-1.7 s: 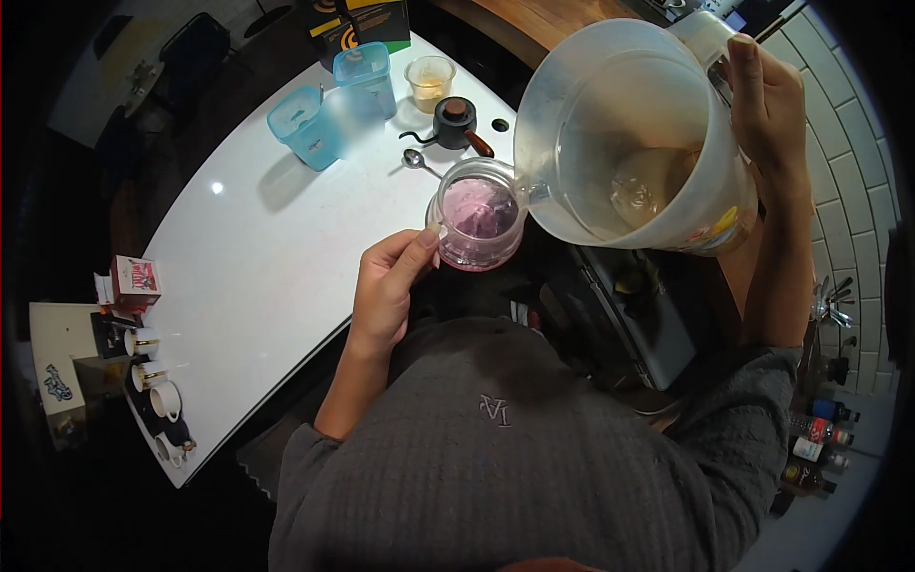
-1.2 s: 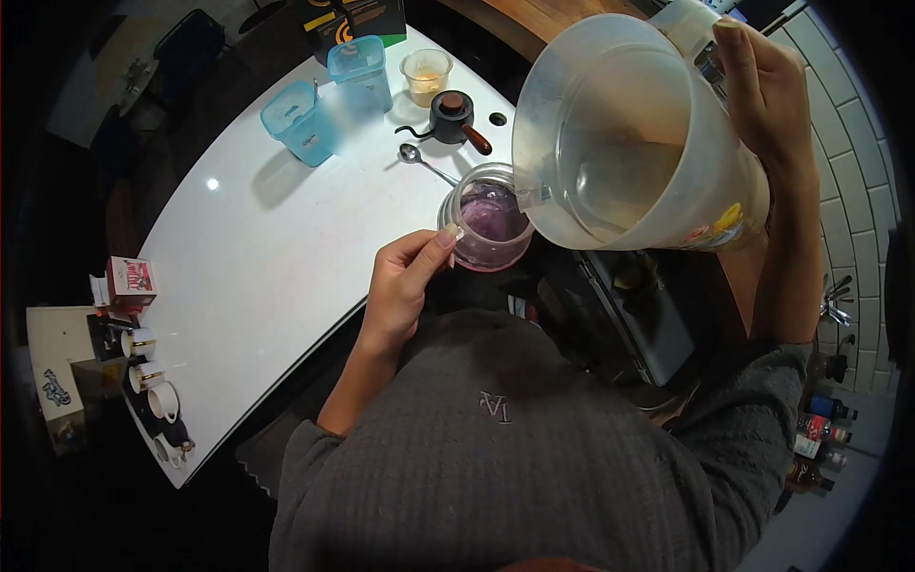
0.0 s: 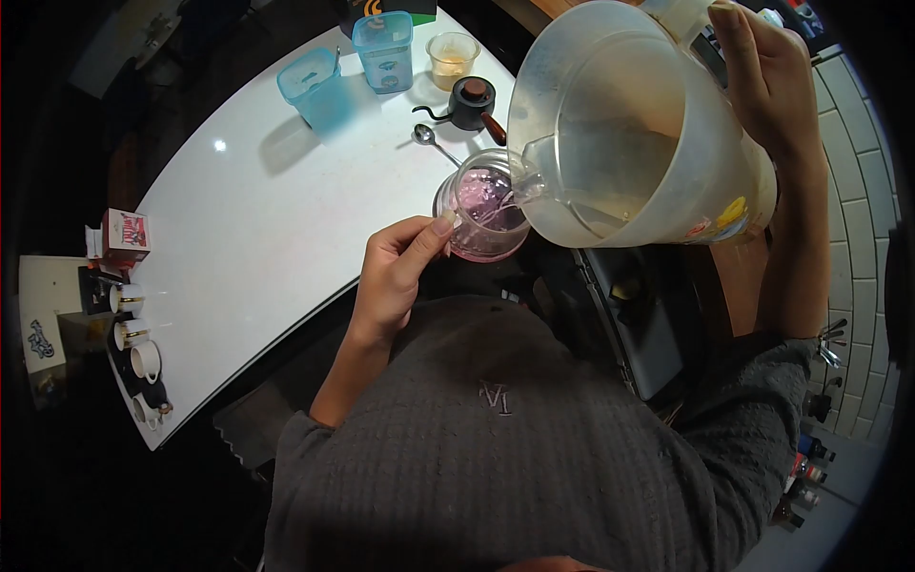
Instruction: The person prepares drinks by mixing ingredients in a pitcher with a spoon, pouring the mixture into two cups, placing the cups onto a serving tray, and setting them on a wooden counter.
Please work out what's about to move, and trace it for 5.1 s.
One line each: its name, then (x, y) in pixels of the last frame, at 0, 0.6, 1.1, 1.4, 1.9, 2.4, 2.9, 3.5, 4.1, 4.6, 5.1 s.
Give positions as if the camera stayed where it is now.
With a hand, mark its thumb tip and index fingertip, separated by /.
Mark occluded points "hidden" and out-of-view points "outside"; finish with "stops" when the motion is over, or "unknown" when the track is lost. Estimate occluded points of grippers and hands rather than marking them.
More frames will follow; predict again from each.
large translucent plastic pitcher with flower print: (643, 132) (649, 134) (653, 138) (655, 141) (667, 138) (779, 186) (783, 211) stops
small glass pitcher: (483, 209) (488, 210) (497, 211) (498, 209) (513, 186) (550, 172) (562, 185) (444, 176) (355, 181) stops
long metal spoon: (440, 149) (440, 149) (440, 149) (440, 149) (440, 149) (440, 149) (440, 149) (440, 149) (437, 155) (419, 111) (350, 151)
left hand: (443, 219)/(451, 245) (450, 227)/(458, 252) (457, 224)/(462, 254) (457, 222)/(460, 255) (462, 193)/(468, 220) (511, 170)/(510, 201) (527, 182)/(529, 210) (399, 192)/(402, 219) (322, 197)/(326, 208) (326, 188)/(330, 205) (327, 215)/(323, 215)
right hand: (710, 0)/(735, 57) (715, 4)/(740, 63) (724, 16)/(745, 74) (725, 19)/(749, 79) (800, 81)/(758, 84) (871, 225)/(843, 211) (843, 281)/(821, 267) (591, 182)/(594, 180) (451, 175)/(463, 172) (461, 100)/(451, 102) (360, 154)/(352, 147)

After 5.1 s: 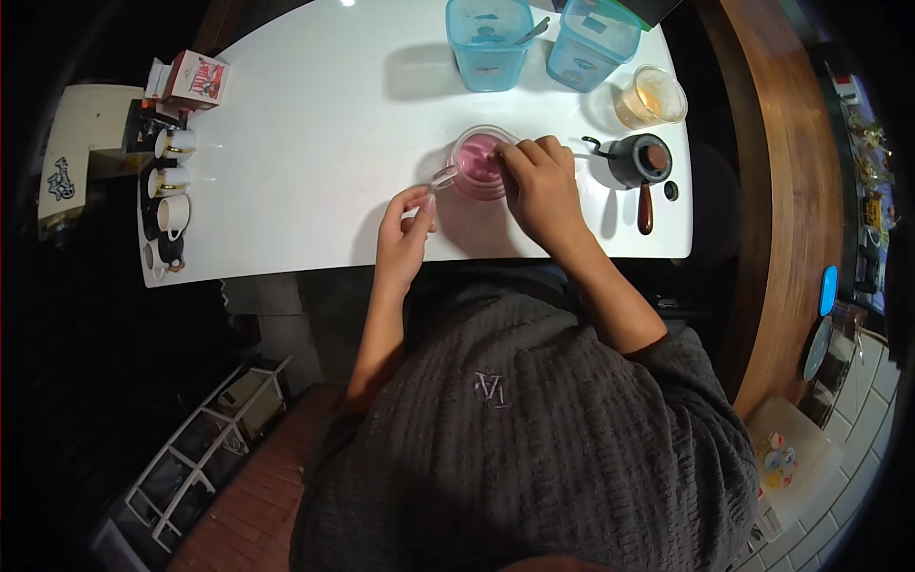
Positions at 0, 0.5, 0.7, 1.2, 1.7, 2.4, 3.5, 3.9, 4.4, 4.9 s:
small glass pitcher: (480, 163) (480, 163) (480, 163) (480, 163) (480, 163) (481, 164) (502, 163) (505, 162) (490, 162) (513, 164)
long metal spoon: (495, 154) (486, 158) (479, 142) (468, 155) (479, 166) (494, 174) (583, 183) stops
left hand: (431, 204)/(426, 192) (369, 203)/(375, 198) (356, 189)/(363, 185) (385, 177)/(391, 174) (387, 182)/(396, 173) (404, 190)/(412, 182) (492, 211)/(483, 214) (447, 220)/(447, 213) (342, 205)/(351, 201) (301, 209)/(311, 207)
right hand: (505, 168)/(500, 155) (488, 161)/(488, 153) (483, 151)/(482, 144) (480, 163)/(478, 155) (482, 167)/(480, 158) (502, 210)/(497, 194) (597, 214)/(602, 210) (600, 210)/(607, 203) (433, 246)/(465, 212) (494, 180)/(524, 168)

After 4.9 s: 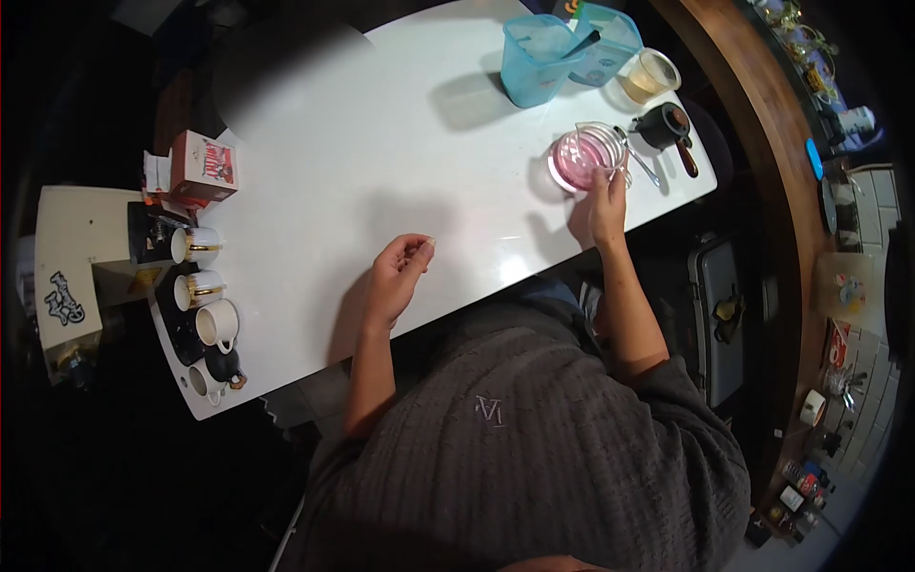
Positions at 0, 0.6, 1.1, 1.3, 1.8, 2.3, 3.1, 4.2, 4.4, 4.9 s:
small glass pitcher: (588, 157) (585, 154) (560, 154) (554, 174) (528, 194) (410, 303) (283, 446) (347, 525) (349, 517) (320, 434)
left hand: (431, 246)/(432, 245) (458, 250)/(462, 248) (493, 275)/(493, 269) (499, 287)/(499, 282) (458, 344)/(461, 333) (372, 458)/(374, 446) (367, 544)/(367, 535) outside outside (345, 538)/(346, 528)
right hand: (598, 169)/(606, 155) (614, 147)/(608, 121) (598, 143)/(586, 108) (589, 154)/(569, 116) (570, 189)/(541, 137) (413, 339)/(376, 287) (264, 483)/(246, 468) (340, 563)/(322, 552) (337, 561)/(318, 542) (296, 481)/(272, 456)

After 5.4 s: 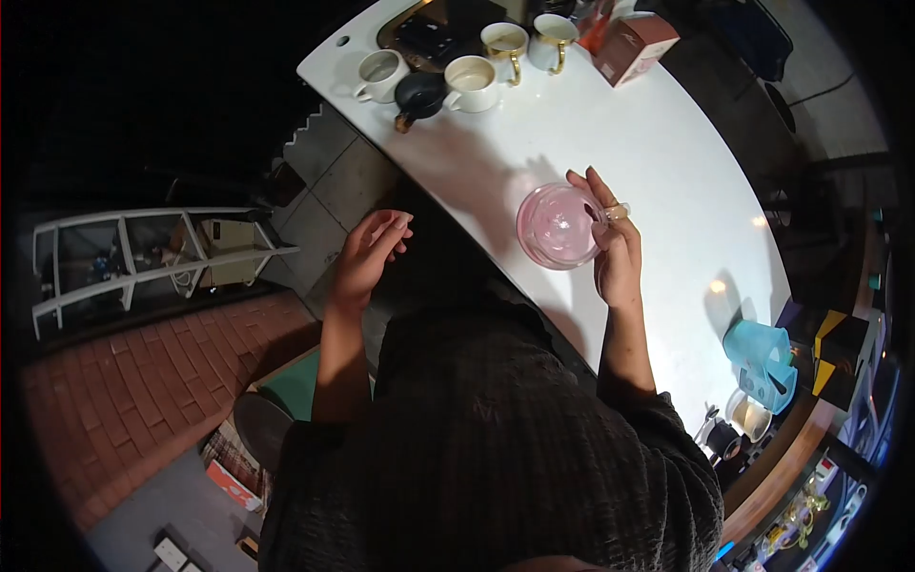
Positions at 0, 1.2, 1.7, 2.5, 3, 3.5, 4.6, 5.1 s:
small glass pitcher: (560, 225) (645, 261) (646, 272) (730, 198) (714, 150) (706, 146) (721, 157) (734, 156)
cream ceramic mug: (470, 83) (474, 83) (475, 83) (541, 162) (579, 189) (589, 190) (605, 202) (614, 203)
left hand: (400, 221)/(408, 220) (482, 110)/(452, 101) (467, 95)/(466, 106) (505, 146)/(489, 171) (541, 174)/(524, 196) (550, 176)/(523, 201) (565, 184)/(531, 212) (572, 182)/(534, 211)
right hand: (598, 233)/(591, 174) (674, 285)/(692, 243) (678, 295)/(691, 258) (784, 206)/(770, 162) (763, 158)/(752, 80) (752, 161)/(741, 60) (761, 157)/(754, 96) (775, 173)/(762, 123)

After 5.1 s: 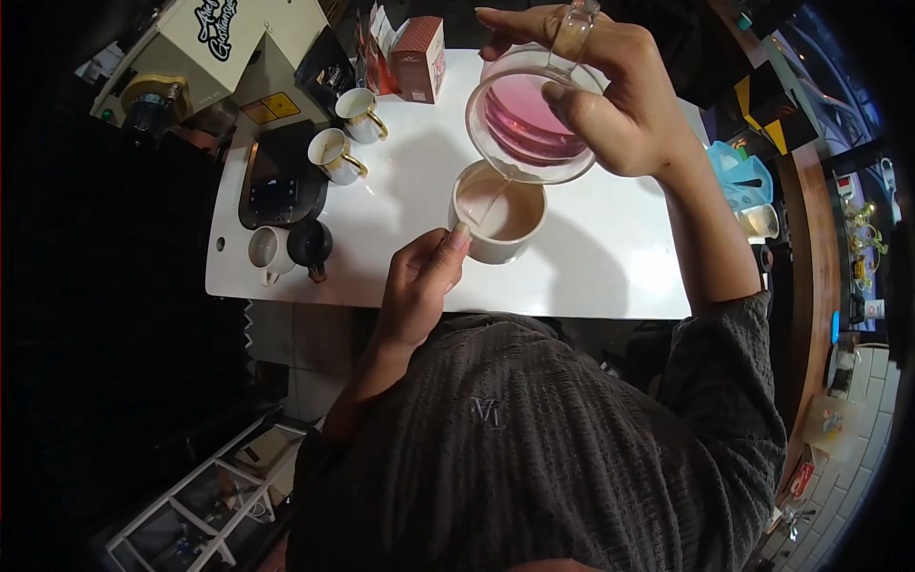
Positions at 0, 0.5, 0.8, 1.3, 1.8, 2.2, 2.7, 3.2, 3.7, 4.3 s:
small glass pitcher: (533, 116) (542, 118) (540, 126) (536, 133) (536, 141) (547, 137) (556, 139) (554, 135) (561, 138) (575, 137)
cream ceramic mug: (499, 212) (507, 212) (507, 215) (508, 220) (509, 224) (509, 226) (513, 229) stops
right hand: (572, 96)/(533, 60) (573, 95)/(538, 58) (569, 107)/(535, 63) (564, 113)/(532, 68) (564, 116)/(522, 66) (585, 130)/(509, 42) (582, 130)/(593, 94) (600, 135)/(549, 63) (605, 138)/(545, 60) (609, 134)/(578, 66)

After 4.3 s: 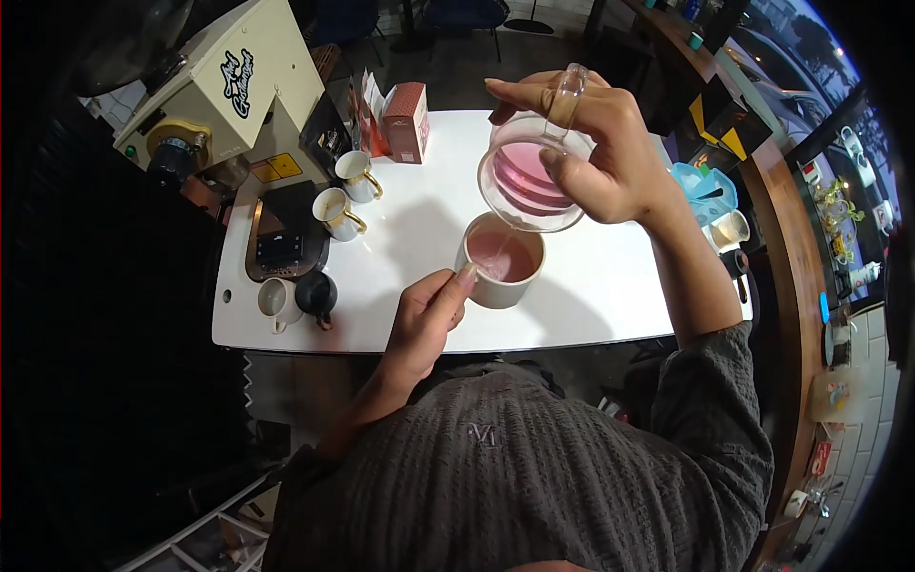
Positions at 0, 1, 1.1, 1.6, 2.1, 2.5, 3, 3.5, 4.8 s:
small glass pitcher: (535, 173) (548, 157) (548, 156) (555, 163) (548, 178) (544, 189) (546, 205) (552, 210) (564, 203)
cream ceramic mug: (502, 259) (514, 241) (514, 240) (518, 247) (514, 257) (510, 265) (511, 273) hidden (531, 270)
left hand: (463, 273)/(454, 309) (475, 256)/(473, 296) (476, 255)/(475, 295) (479, 264)/(473, 303) (475, 276)/(469, 314) (471, 281)/(470, 320) (472, 289)/(469, 327) unknown
right hand: (555, 166)/(533, 122) (569, 152)/(539, 110) (570, 150)/(539, 110) (574, 157)/(542, 117) (575, 175)/(512, 102) (571, 186)/(507, 108) (558, 199)/(509, 117) (565, 203)/(516, 120) (577, 197)/(532, 130)

